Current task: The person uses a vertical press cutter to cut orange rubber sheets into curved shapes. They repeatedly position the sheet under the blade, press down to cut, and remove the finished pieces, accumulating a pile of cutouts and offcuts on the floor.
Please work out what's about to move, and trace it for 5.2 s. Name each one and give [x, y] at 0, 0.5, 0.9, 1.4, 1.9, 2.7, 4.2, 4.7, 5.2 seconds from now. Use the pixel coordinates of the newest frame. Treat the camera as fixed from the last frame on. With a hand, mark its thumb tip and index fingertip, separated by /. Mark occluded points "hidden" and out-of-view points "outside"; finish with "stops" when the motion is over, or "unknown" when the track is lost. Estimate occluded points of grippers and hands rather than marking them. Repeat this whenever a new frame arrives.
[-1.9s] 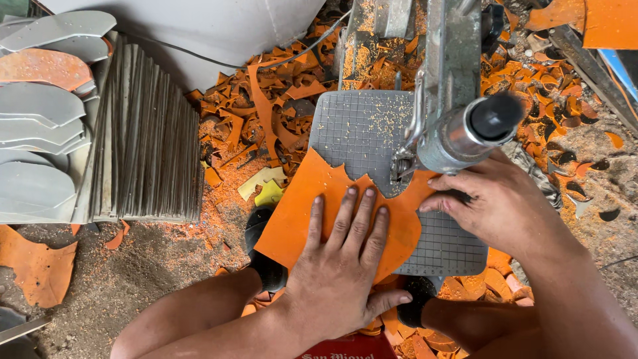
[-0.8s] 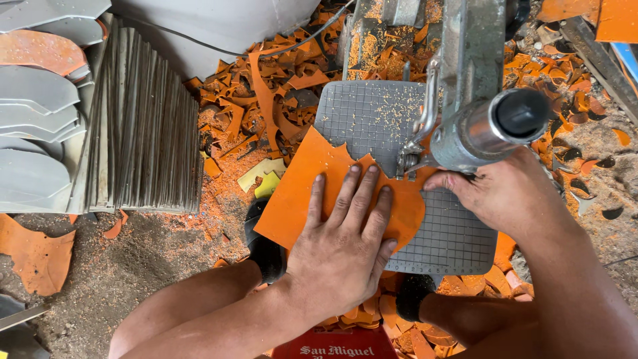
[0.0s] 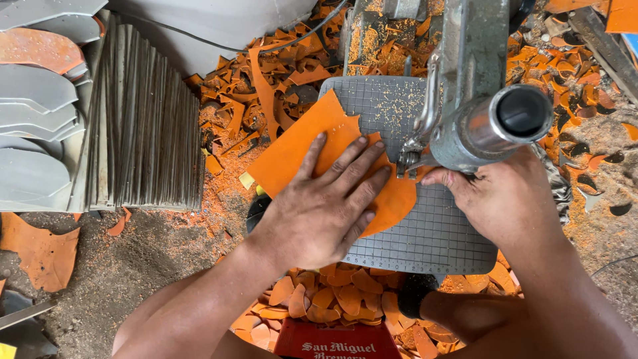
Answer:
large orange rubber sheet: [334, 165] [342, 134] [357, 119] [376, 102] [380, 86] [316, 189] [316, 192] [314, 208] [314, 215]
small curved orange rubber piece: hidden hidden hidden [445, 182] [462, 177] hidden [456, 205] [433, 192] [431, 192]
left hand: [371, 213]/[383, 166] [366, 220]/[373, 133] [353, 195]/[357, 128] [350, 170]/[368, 133] [339, 147]/[365, 130] [319, 257]/[344, 234] [375, 250]/[364, 190] [366, 265]/[358, 211] [382, 260]/[359, 212]
right hand: [438, 176]/[431, 171] [420, 183]/[446, 166] [421, 183]/[457, 161] [415, 192]/[467, 172] [427, 188]/[471, 143] [439, 233]/[446, 216] [446, 238]/[461, 187] [440, 217]/[439, 174] [429, 214]/[430, 173]

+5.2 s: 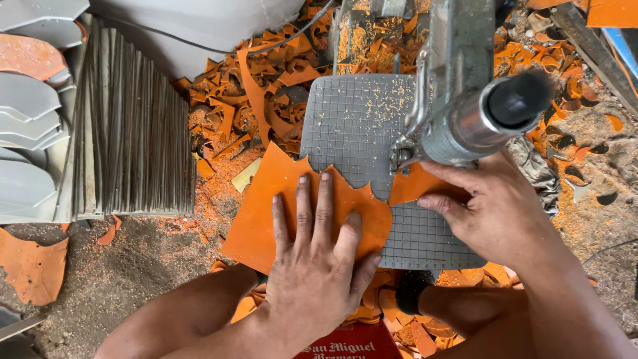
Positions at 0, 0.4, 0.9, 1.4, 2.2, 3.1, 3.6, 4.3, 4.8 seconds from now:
large orange rubber sheet: [304, 214] [304, 212] [310, 216] [309, 209] [310, 206] [299, 187] [297, 178] [311, 217] [346, 229]
small curved orange rubber piece: [424, 185] [424, 185] [424, 184] [418, 182] [415, 179] [427, 173] [431, 169] [415, 297] hidden
left hand: [376, 258]/[350, 209] [378, 259]/[354, 212] [384, 259]/[359, 213] [389, 247]/[357, 199] [388, 244]/[360, 200] [395, 210]/[360, 173] [398, 202]/[359, 157] [387, 293]/[361, 208] [326, 280]/[324, 179]
right hand: [422, 209]/[422, 166] [423, 206]/[429, 165] [421, 205]/[430, 170] [413, 202]/[430, 166] [414, 195]/[425, 160] [412, 182]/[430, 162] [412, 174]/[430, 152] [427, 260]/[428, 208] [419, 281]/[424, 253]

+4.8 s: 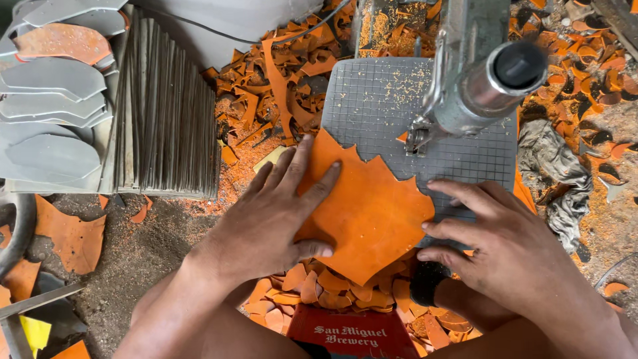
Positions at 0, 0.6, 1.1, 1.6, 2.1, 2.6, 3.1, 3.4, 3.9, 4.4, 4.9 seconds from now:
large orange rubber sheet: [361, 209] [379, 248] [358, 196] [353, 143] [357, 133] [362, 130] [365, 123] [360, 125] [347, 150] [348, 158] [352, 176]
left hand: [340, 256]/[341, 157] [337, 241]/[327, 199] [410, 285]/[371, 196] [346, 198]/[359, 169] [343, 205]/[365, 153] [349, 201]/[366, 148] [347, 193]/[363, 134] [353, 195]/[361, 136] [376, 212]/[358, 160] [387, 207]/[358, 157] [383, 235]/[364, 169]
right hand: [433, 264]/[439, 238] [417, 261]/[418, 220] [401, 245]/[403, 207] [360, 264]/[373, 202] [351, 257]/[368, 197] [346, 251]/[369, 192] [346, 246]/[366, 187] [359, 245]/[374, 189] [375, 238]/[396, 192] [391, 234]/[403, 188] [391, 231]/[414, 180]

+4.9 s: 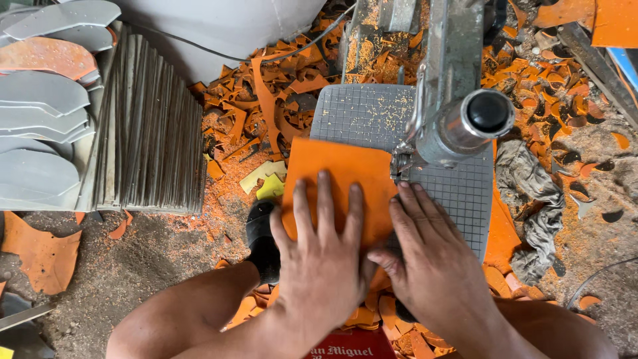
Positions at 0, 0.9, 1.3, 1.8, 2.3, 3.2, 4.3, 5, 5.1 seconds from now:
large orange rubber sheet: [339, 194] [396, 244] [396, 243] [399, 237] [405, 230] [415, 207] [418, 196] [410, 182] [410, 181]
left hand: [369, 254]/[351, 188] [380, 260]/[375, 196] [380, 253]/[377, 191] [383, 239]/[382, 183] [387, 226]/[382, 169] [401, 206]/[382, 135] [367, 238]/[363, 190] [390, 232]/[371, 180] [396, 231]/[372, 180]
right hand: [377, 250]/[398, 199] [403, 245]/[411, 202] [404, 242]/[414, 201] [413, 226]/[415, 196] [419, 211]/[420, 190] [428, 180]/[424, 167] [395, 250]/[437, 178] [419, 240]/[435, 150] [423, 237]/[437, 146]

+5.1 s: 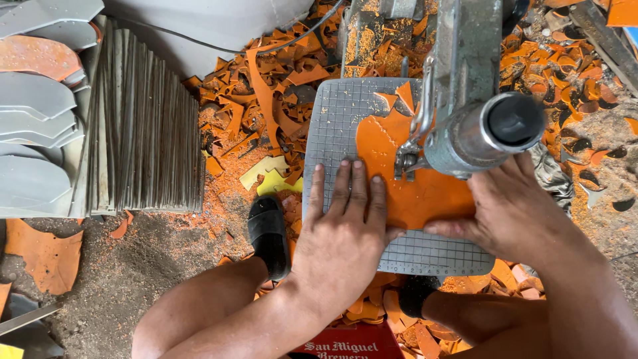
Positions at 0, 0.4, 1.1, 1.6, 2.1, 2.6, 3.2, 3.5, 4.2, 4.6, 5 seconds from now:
large orange rubber sheet: [414, 177] [409, 165] [393, 144] [382, 126] [375, 127] [368, 126] [363, 110] [363, 101] [461, 185] [449, 190] [433, 199]
left hand: [400, 232]/[373, 179] [412, 222]/[375, 175] [390, 222]/[374, 178] [346, 192]/[353, 187] [377, 205]/[364, 165] [383, 201]/[363, 167] [384, 186]/[366, 151] [384, 171]/[369, 135] [403, 286]/[389, 238] [403, 254]/[381, 207] [381, 223]/[377, 192]
right hand: [428, 235]/[443, 139] [446, 220]/[459, 151] [467, 170]/[467, 148] [490, 126]/[500, 119] [420, 208]/[433, 179] [436, 185]/[435, 170] [442, 168]/[432, 158] [454, 160]/[447, 139] [434, 266]/[439, 240] [443, 239]/[461, 188] [430, 256]/[433, 168]

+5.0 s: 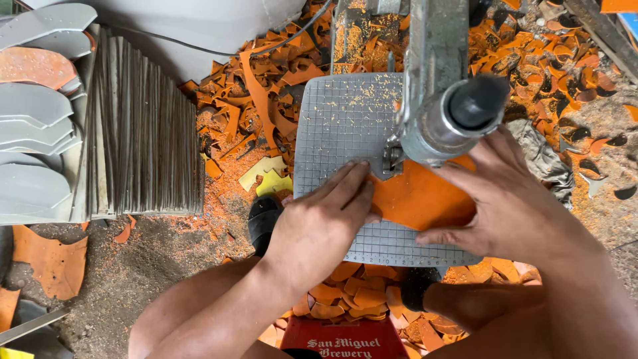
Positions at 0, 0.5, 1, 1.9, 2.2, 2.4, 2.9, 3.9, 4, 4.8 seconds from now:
large orange rubber sheet: [424, 191] [421, 188] [417, 182] [415, 187] [410, 184] [405, 180] [409, 186] [382, 191] [382, 189] [382, 174]
left hand: [374, 217]/[368, 187] [374, 214]/[362, 191] [367, 200]/[359, 174] [359, 162]/[350, 142] [361, 149]/[355, 122] [364, 143]/[353, 119] [375, 214]/[362, 210] [383, 268]/[349, 200] [383, 265]/[350, 196] [379, 244]/[350, 176]
right hand: [422, 248]/[423, 160] [417, 227]/[429, 156] [409, 222]/[423, 146] [411, 251]/[432, 156] [397, 241]/[442, 155] [386, 238]/[442, 150] [395, 226]/[443, 160] [446, 236]/[427, 212] [441, 232]/[429, 209] [430, 217]/[424, 190]

